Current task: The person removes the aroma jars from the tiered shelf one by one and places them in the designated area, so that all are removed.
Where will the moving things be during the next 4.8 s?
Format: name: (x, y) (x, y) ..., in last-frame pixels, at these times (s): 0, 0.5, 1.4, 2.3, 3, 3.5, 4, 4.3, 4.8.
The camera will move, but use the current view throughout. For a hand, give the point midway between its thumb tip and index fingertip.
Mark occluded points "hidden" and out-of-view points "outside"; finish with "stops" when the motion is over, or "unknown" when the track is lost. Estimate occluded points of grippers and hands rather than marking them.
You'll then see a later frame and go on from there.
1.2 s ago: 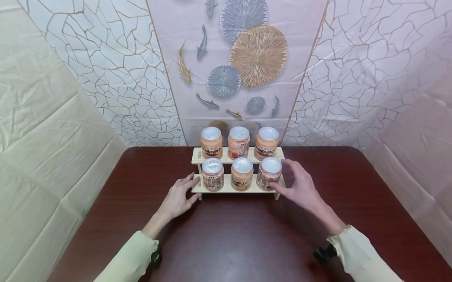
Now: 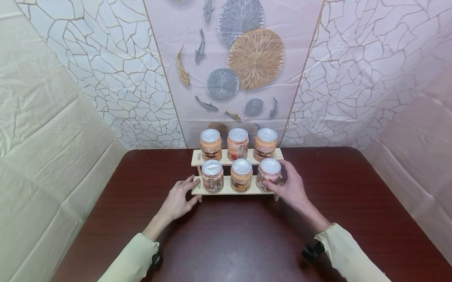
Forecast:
pink aroma jar with silver lid: (268, 175) (269, 175) (288, 169) (305, 168) (305, 172) (303, 174) stops
right hand: (274, 172) (275, 172) (295, 167) (312, 165) (312, 169) stops

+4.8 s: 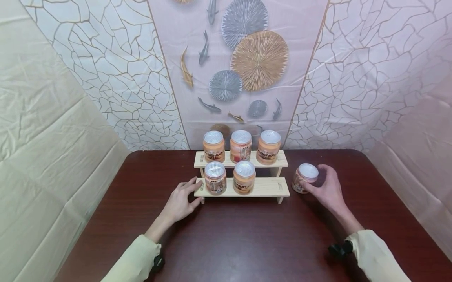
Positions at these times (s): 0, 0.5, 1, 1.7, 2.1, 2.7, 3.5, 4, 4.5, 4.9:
orange aroma jar with silver lid: (244, 178) (244, 178) (244, 178) (244, 178) (244, 178) (244, 178) (253, 176) (266, 173) (282, 171) (296, 168)
right hand: (314, 173) (282, 176) (259, 177) (251, 177) (250, 175) (249, 175) (258, 173) (272, 170) (290, 169) (303, 164)

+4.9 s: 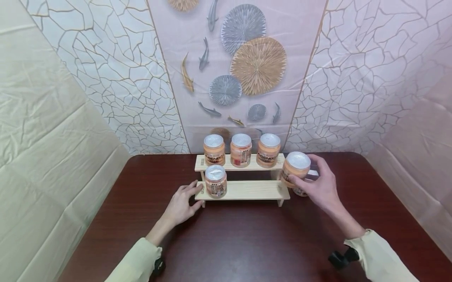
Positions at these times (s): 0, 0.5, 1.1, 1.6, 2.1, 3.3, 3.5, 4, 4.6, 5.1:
orange aroma jar with silver lid: (295, 170) (310, 165) (325, 164) (336, 165) (338, 168) (331, 178) (330, 178) (328, 181) stops
right hand: (302, 166) (318, 162) (332, 161) (344, 161) (345, 165) (338, 175) (337, 176) (335, 178) stops

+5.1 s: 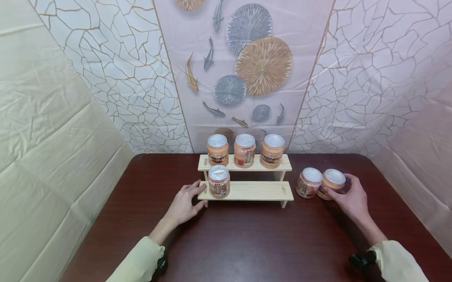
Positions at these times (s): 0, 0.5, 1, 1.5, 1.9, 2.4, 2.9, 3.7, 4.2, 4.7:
pink aroma jar with silver lid: (219, 182) (219, 182) (219, 182) (219, 182) (219, 182) (219, 182) (219, 181) (219, 181) (224, 180) (234, 179)
right hand: (338, 182) (325, 173) (272, 180) (247, 182) (235, 181) (226, 180) (224, 178) (223, 177) (228, 178) (238, 176)

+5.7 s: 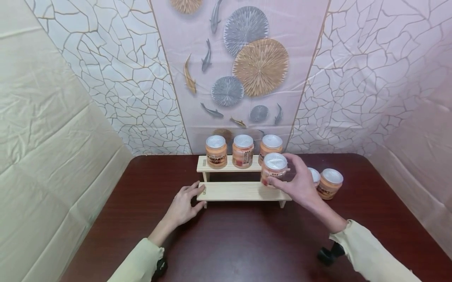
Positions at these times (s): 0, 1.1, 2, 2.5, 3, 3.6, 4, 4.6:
pink aroma jar with silver lid: (273, 170) (322, 160) (353, 159) (363, 162) (364, 168) (359, 178) (355, 183) (352, 185)
right hand: (279, 168) (328, 156) (358, 155) (370, 158) (370, 165) (366, 174) (363, 179) (360, 182)

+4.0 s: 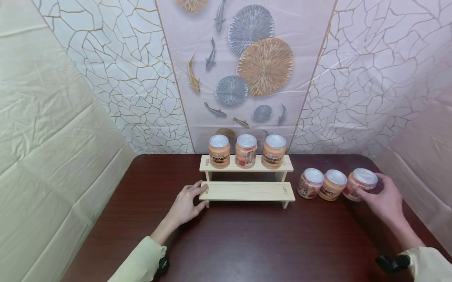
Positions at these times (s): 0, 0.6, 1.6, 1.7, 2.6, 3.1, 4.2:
right hand: (367, 181) (364, 184) (365, 178) (362, 175) (309, 159) (291, 153) (279, 147)

